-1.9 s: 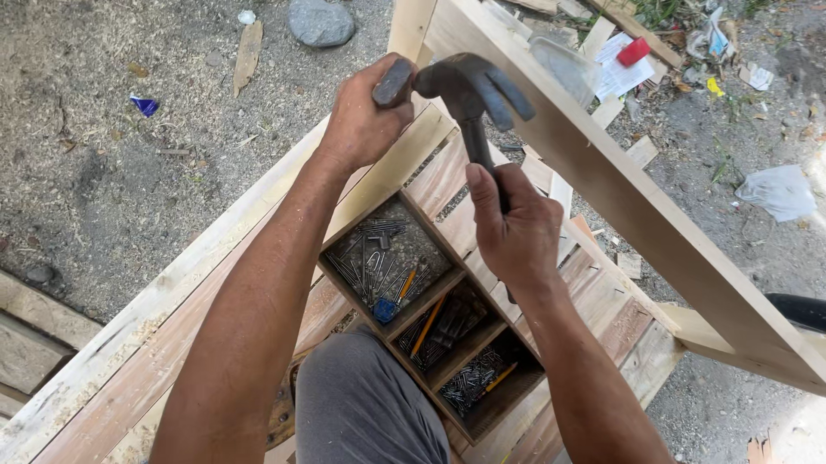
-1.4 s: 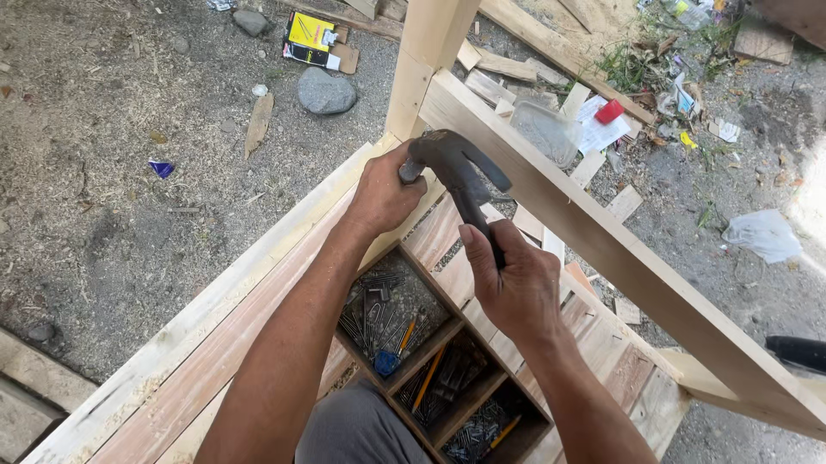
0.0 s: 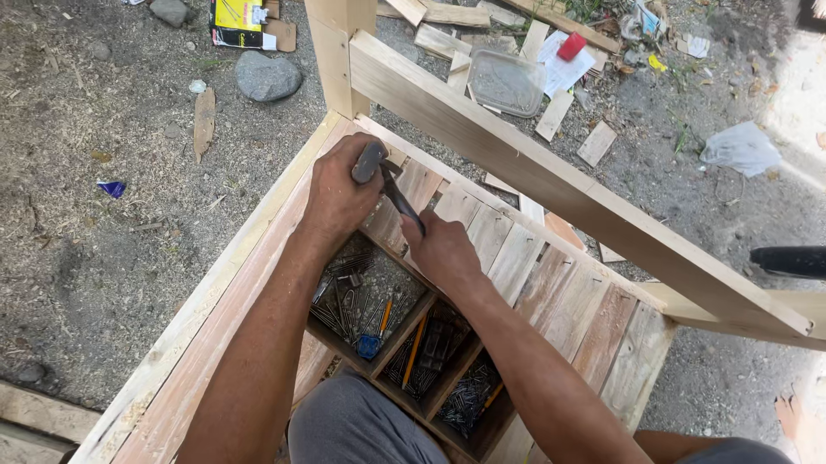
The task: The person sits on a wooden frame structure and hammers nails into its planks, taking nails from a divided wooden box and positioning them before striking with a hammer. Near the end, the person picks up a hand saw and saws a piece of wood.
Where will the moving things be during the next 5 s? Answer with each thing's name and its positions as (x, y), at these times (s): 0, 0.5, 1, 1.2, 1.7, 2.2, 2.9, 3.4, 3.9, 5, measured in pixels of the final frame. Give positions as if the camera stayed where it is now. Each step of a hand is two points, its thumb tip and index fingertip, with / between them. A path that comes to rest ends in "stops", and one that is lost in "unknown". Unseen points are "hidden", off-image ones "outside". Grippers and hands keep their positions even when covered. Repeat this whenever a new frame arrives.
claw hammer with black handle: (399, 200) (413, 197) (412, 199) (422, 204) (421, 208) (415, 202) (420, 159) (436, 170) (464, 227) (456, 220)
gray metal nail punch: (368, 162) (340, 154) (328, 151) (331, 140) (337, 141) (352, 147) (346, 149) (363, 149) (386, 180) (372, 176)
left hand: (376, 168)/(381, 151) (358, 162)/(362, 146) (349, 161)/(349, 146) (354, 155)/(354, 138) (357, 157)/(358, 143) (365, 160)/(370, 143) (362, 158)/(364, 140) (387, 156)/(388, 138) (417, 188)/(418, 175) (401, 183)/(401, 172)
right hand: (403, 217)/(420, 234) (414, 215)/(434, 236) (417, 219)/(440, 240) (426, 223)/(447, 243) (426, 227)/(447, 249) (421, 220)/(442, 241) (422, 180)/(442, 197) (442, 194)/(451, 213) (472, 250)/(480, 271) (462, 240)/(478, 258)

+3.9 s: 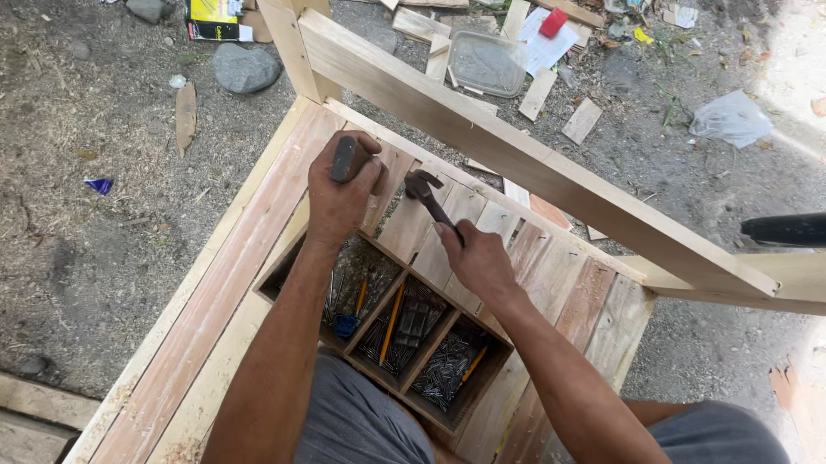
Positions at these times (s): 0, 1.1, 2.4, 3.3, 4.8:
claw hammer with black handle: (434, 206) (426, 200) (417, 168) (556, 271) (648, 323)
gray metal nail punch: (345, 159) (332, 156) (344, 158) (496, 227) (615, 300)
left hand: (377, 166)/(376, 153) (362, 162)/(360, 151) (366, 161)/(364, 150) (522, 232)/(523, 222) (617, 304)/(625, 286)
right hand: (441, 228)/(453, 249) (433, 219)/(452, 236) (420, 186)/(438, 196) (564, 295)/(567, 312) (657, 354)/(641, 360)

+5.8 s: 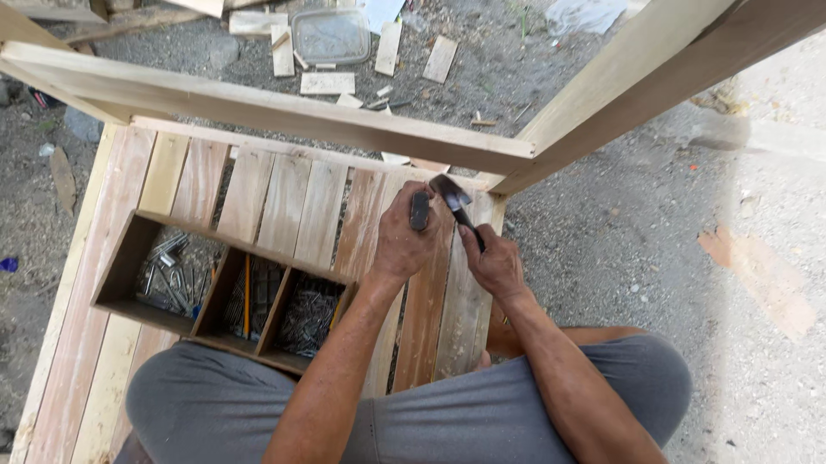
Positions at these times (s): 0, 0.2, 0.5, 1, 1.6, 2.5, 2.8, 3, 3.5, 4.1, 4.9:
claw hammer with black handle: (461, 214) (478, 219) (469, 211) (472, 234) (441, 282) (469, 224) (475, 216) (438, 201) (433, 202) (419, 183) (447, 270)
gray metal nail punch: (419, 211) (419, 215) (422, 210) (416, 207) (407, 217) (415, 236) (415, 239) (415, 236) (412, 232) (327, 234) (391, 235)
left hand: (431, 212)/(427, 193) (430, 214)/(426, 194) (432, 210)/(429, 190) (431, 206)/(424, 184) (432, 217)/(421, 202) (424, 223)/(419, 205) (426, 228)/(420, 208) (430, 225)/(420, 204) (428, 219)/(420, 204) (358, 219)/(348, 203) (402, 238)/(393, 214)
right hand: (464, 230)/(473, 238) (473, 235)/(480, 239) (474, 232)/(478, 242) (481, 260)/(485, 259) (459, 301)/(469, 293) (469, 245)/(475, 247) (470, 231)/(473, 216) (445, 217)/(453, 221) (442, 220)/(450, 227) (431, 210)/(436, 223) (465, 298)/(462, 282)

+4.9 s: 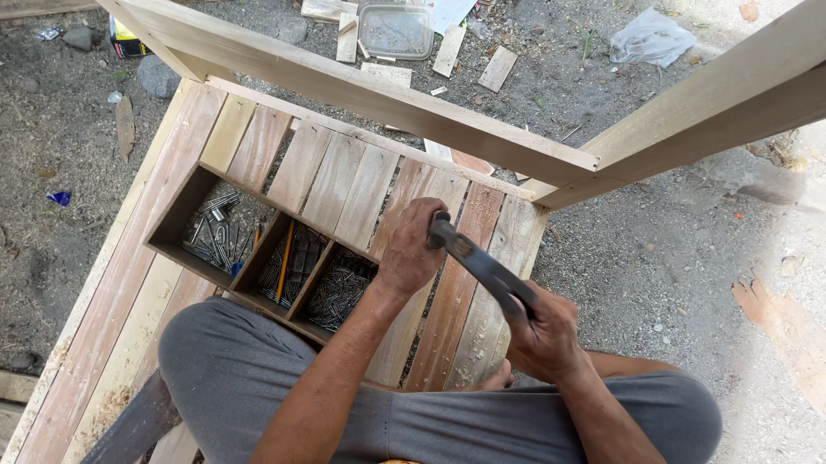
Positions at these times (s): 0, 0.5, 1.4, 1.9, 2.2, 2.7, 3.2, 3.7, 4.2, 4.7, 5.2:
claw hammer with black handle: (488, 271) (502, 308) (507, 292) (504, 282) (488, 253) (488, 267) (489, 297) (506, 202) (483, 199) (467, 188) (488, 200)
gray metal nail punch: (436, 228) (456, 239) (474, 240) (435, 227) (403, 211) (428, 225) (420, 239) (390, 227) (377, 179) (374, 186) (375, 185)
left hand: (446, 233)/(442, 207) (455, 243)/(454, 213) (471, 239)/(465, 219) (445, 225)/(445, 210) (424, 213)/(419, 197) (437, 228)/(434, 204) (435, 231)/(430, 218) (412, 218)/(408, 195) (395, 181)/(395, 171) (392, 189)/(395, 178) (394, 190)/(395, 179)
right hand: (503, 300)/(501, 285) (511, 313)/(508, 305) (517, 312)/(516, 299) (511, 304)/(509, 283) (498, 281)/(496, 291) (501, 302)/(503, 289) (501, 323)/(504, 307) (518, 242)/(513, 261) (492, 225)/(495, 249) (472, 213)/(480, 241) (482, 228)/(480, 227)

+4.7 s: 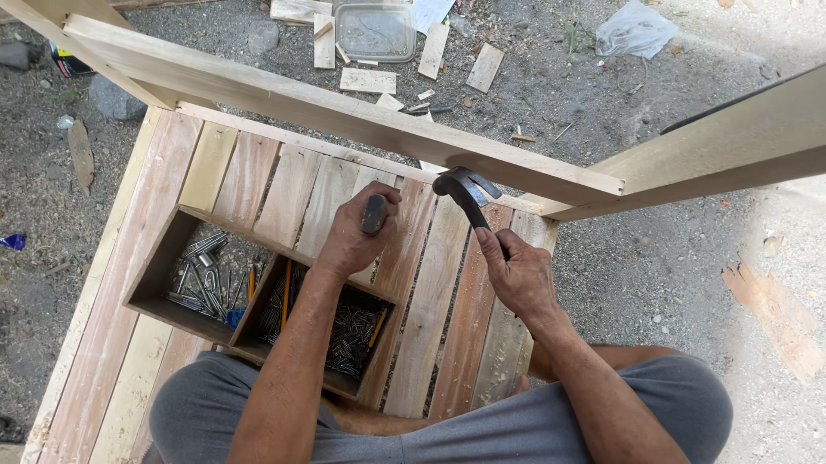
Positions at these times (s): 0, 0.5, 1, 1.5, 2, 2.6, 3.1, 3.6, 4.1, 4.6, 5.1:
claw hammer with black handle: (472, 209) (500, 225) (453, 209) (433, 192) (418, 206) (377, 214) (354, 232) (350, 235) (353, 236) (352, 235) (427, 186)
gray metal nail punch: (374, 214) (375, 214) (391, 229) (316, 212) (327, 202) (338, 192) (330, 183) (329, 187) (326, 187) (328, 195) (328, 204)
left hand: (394, 216)/(395, 204) (396, 217)/(396, 205) (403, 220)/(402, 200) (344, 203)/(340, 186) (349, 197)/(344, 179) (356, 194)/(355, 170) (349, 192)/(347, 181) (350, 200)/(349, 182) (347, 198)/(344, 181) (348, 212)/(350, 192) (347, 211)/(352, 193)
right hand: (481, 238)/(489, 262) (497, 257)/(492, 252) (458, 232)/(468, 240) (445, 219)/(452, 232) (434, 241)/(440, 253) (401, 254)/(416, 264) (374, 264)/(394, 271) (369, 269)/(391, 278) (373, 269)/(390, 276) (369, 266)/(386, 270) (440, 229)/(445, 220)

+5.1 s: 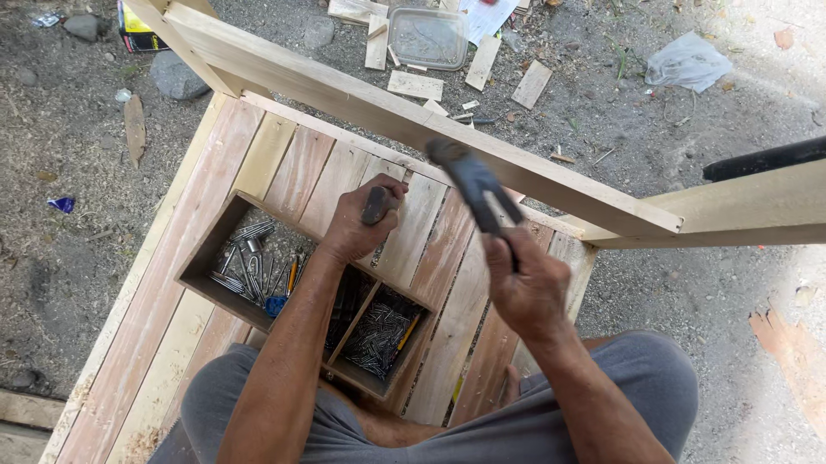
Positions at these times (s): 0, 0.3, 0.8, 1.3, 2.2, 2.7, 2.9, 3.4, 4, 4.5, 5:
claw hammer with black handle: (483, 200) (459, 206) (452, 205) (444, 201) (368, 257) (405, 220) (383, 204) (320, 213) (304, 208) (322, 210) (370, 170)
gray metal nail punch: (376, 205) (387, 202) (387, 222) (320, 192) (323, 202) (278, 174) (298, 157) (307, 151) (287, 149) (295, 153) (301, 159)
left hand: (393, 213)/(400, 197) (403, 207)/(406, 193) (403, 216)/(405, 196) (349, 190)/(348, 172) (350, 206)/(353, 183) (309, 170)/(305, 148) (319, 159)/(320, 142) (325, 162)/(322, 140) (316, 165)/(313, 142) (327, 171)/(320, 146) (323, 163)/(319, 140)
right hand: (492, 244)/(496, 235) (461, 231)/(468, 242) (459, 227)/(472, 240) (452, 231)/(459, 243) (391, 283)/(403, 279) (418, 255)/(424, 257) (396, 240)/(407, 250) (335, 249)/(363, 261) (321, 244)/(342, 253) (342, 245)/(352, 250) (375, 185)/(394, 200)

